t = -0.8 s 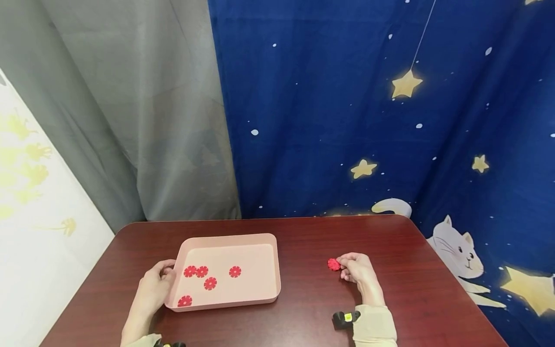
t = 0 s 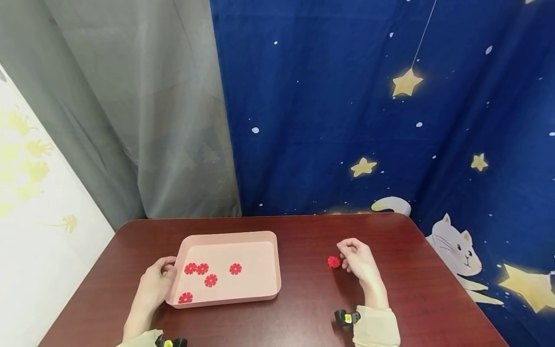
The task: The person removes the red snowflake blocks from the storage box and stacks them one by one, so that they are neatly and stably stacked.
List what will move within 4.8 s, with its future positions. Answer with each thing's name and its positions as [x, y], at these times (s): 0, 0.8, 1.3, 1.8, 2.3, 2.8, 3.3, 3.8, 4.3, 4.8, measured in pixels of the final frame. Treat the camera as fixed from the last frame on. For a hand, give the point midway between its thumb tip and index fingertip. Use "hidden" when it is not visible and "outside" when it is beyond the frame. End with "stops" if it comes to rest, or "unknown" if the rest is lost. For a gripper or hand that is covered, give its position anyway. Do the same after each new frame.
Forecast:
red snowflake block: [235, 269] [235, 269] [235, 269] [235, 269] [236, 267] [238, 266] [241, 266] [244, 264] [253, 247] [290, 245]
right hand: [334, 247] [265, 254] [236, 264] [229, 268] [232, 270] [233, 270] [236, 270] [237, 270] [241, 256] [288, 245]

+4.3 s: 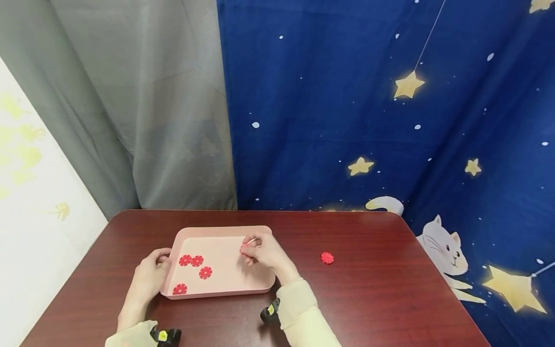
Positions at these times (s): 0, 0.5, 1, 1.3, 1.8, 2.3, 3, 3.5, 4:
red snowflake block: [249, 242] [287, 241] [333, 250] [333, 256] [328, 256] stops
right hand: [237, 250] [284, 241] [331, 251] [332, 256] [328, 255] [328, 255] [330, 252] [327, 243] [288, 241]

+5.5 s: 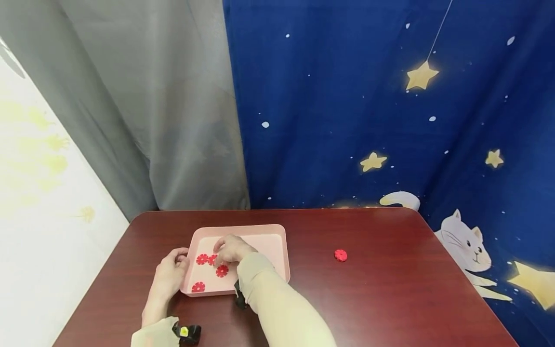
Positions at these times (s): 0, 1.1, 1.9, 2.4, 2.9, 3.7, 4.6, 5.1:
red snowflake block: [213, 259] [217, 251] [266, 226] [317, 236] [342, 249] [341, 254] stops
right hand: [209, 261] [217, 249] [267, 226] [318, 236] [343, 250] [342, 255] [344, 253] [344, 245]

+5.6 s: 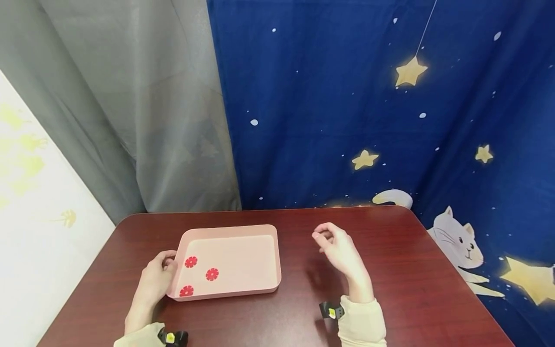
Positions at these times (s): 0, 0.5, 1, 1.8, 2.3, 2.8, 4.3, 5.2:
red snowflake block: [191, 262] [191, 262] [191, 262] [191, 262] [190, 262] hidden [317, 231] [335, 251]
right hand: [309, 235] [246, 242] [199, 236] [185, 263] [189, 265] unknown

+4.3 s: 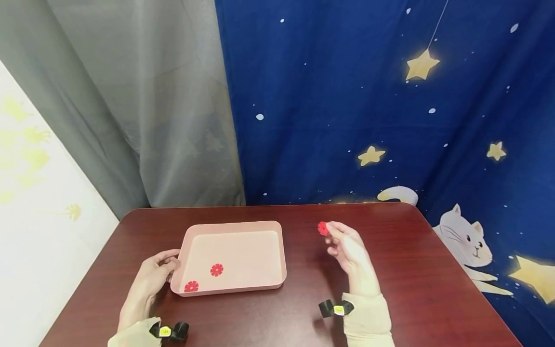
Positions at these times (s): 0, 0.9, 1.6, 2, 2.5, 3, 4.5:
red snowflake block: [323, 228] [341, 248] stops
right hand: [322, 225] [339, 248] [339, 247] [343, 244] [345, 241] [339, 238] [211, 262]

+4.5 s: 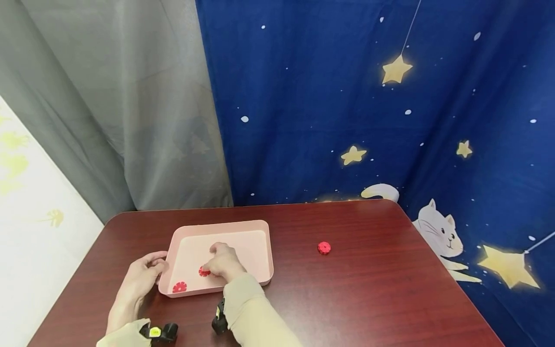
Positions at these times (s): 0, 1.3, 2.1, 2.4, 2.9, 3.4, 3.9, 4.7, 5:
red snowflake block: [205, 271] [210, 264] [232, 235] [260, 223] [318, 230] [331, 241] [327, 244] [325, 246] [323, 247]
right hand: [200, 262] [203, 268] [227, 235] [254, 222] [312, 229] [331, 242] [328, 244] [327, 245] [328, 239]

